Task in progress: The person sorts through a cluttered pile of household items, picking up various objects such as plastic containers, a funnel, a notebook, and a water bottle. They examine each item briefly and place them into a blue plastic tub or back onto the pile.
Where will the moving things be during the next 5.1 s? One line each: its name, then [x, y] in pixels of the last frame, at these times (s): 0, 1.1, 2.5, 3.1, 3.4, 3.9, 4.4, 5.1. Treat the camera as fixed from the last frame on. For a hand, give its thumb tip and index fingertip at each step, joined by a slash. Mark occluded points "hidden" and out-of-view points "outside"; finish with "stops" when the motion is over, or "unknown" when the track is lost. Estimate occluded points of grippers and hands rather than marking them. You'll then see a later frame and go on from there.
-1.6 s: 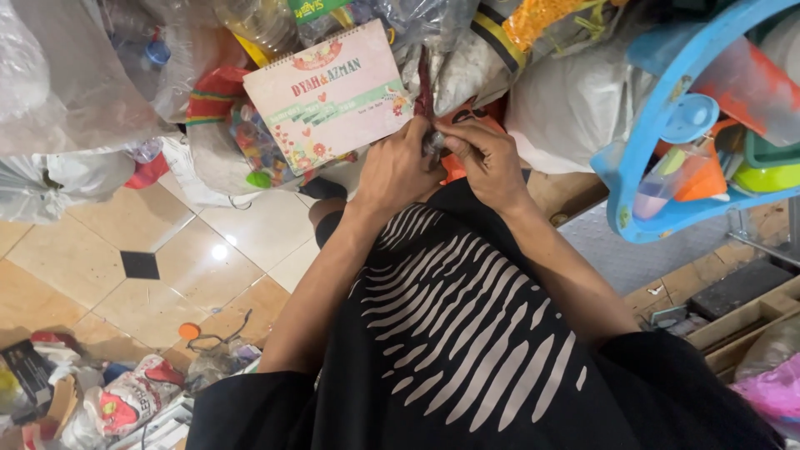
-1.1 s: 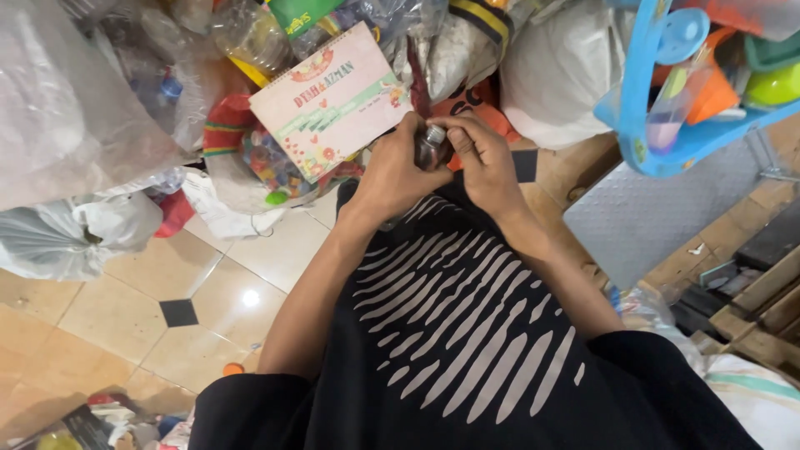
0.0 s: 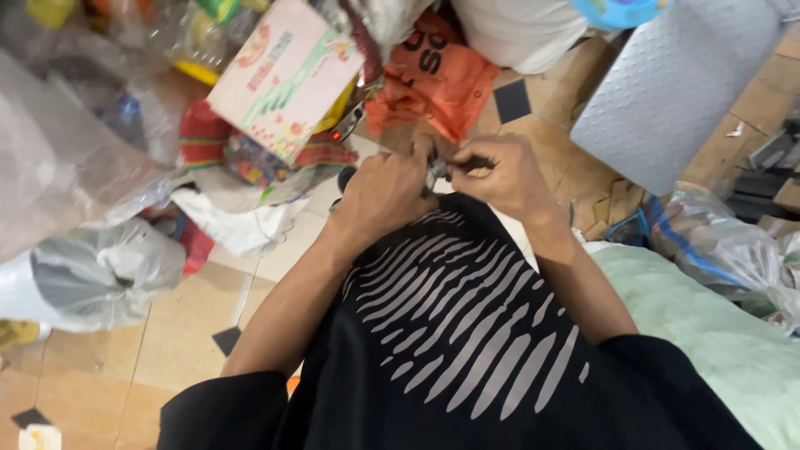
small black plastic piece: [429, 166] [288, 33] [270, 109] stops
small clear plastic piece: [438, 170] [521, 66] hidden hidden hidden hidden hidden hidden
left hand: [431, 194]/[420, 151] [321, 38]/[296, 9] outside outside outside outside outside outside
right hand: [453, 172]/[454, 157] [513, 80]/[527, 49] outside outside unknown

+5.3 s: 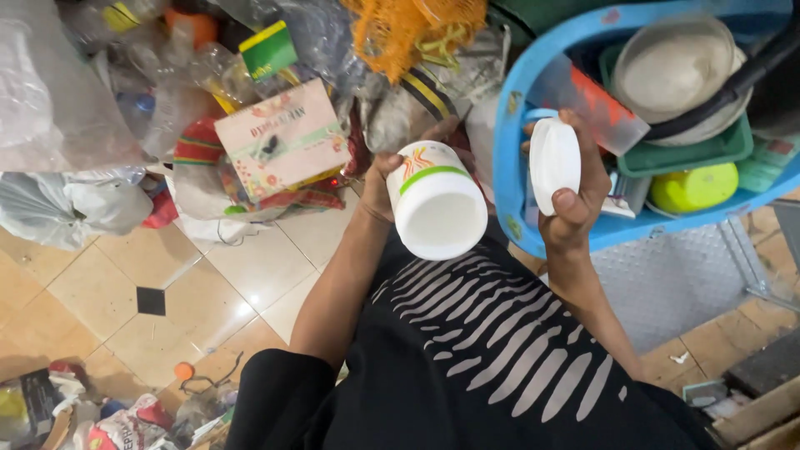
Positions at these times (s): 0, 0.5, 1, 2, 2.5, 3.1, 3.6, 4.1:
white plastic jar with green and orange label: [435, 200] [418, 104] [514, 124] [500, 136] [600, 219] [518, 280] [503, 305] [611, 281]
white jar lid: [555, 165] [541, 139] [686, 186] [706, 206] [649, 224] [556, 274] [535, 297] [631, 286]
left hand: [394, 154]/[459, 114] [358, 68]/[414, 52] [511, 147]/[501, 71] [466, 123]/[509, 102] [589, 205]/[574, 193] [516, 291]/[493, 248] [499, 312]/[485, 284] [602, 290]/[583, 238]
right hand: [564, 184]/[569, 105] [544, 158]/[565, 81] [685, 204]/[718, 147] [711, 229]/[733, 167] [635, 259]/[660, 199] [554, 302]/[564, 256] [540, 317]/[532, 280] [656, 276]/[633, 260]

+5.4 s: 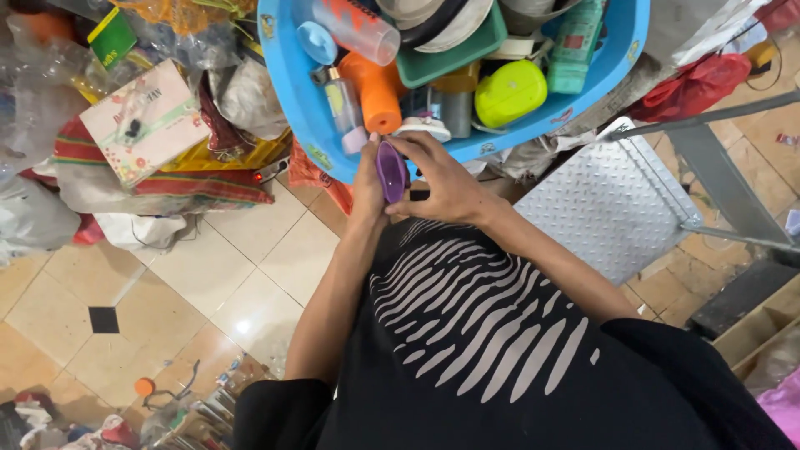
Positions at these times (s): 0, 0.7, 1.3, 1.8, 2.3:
small purple plastic cup: [391, 172] [387, 145] [397, 167] stops
clear plastic tumbler with orange print: [358, 25] [358, 25] [382, 30] [475, 146] [467, 122]
left hand: [371, 138]/[394, 147] [343, 185]/[355, 178] [324, 183]/[330, 167] [471, 130]/[470, 120] [459, 104]/[460, 99]
right hand: [391, 218]/[391, 139] [375, 168]/[394, 112] [405, 85]/[427, 49] [478, 203]/[481, 162] [484, 166]/[493, 141]

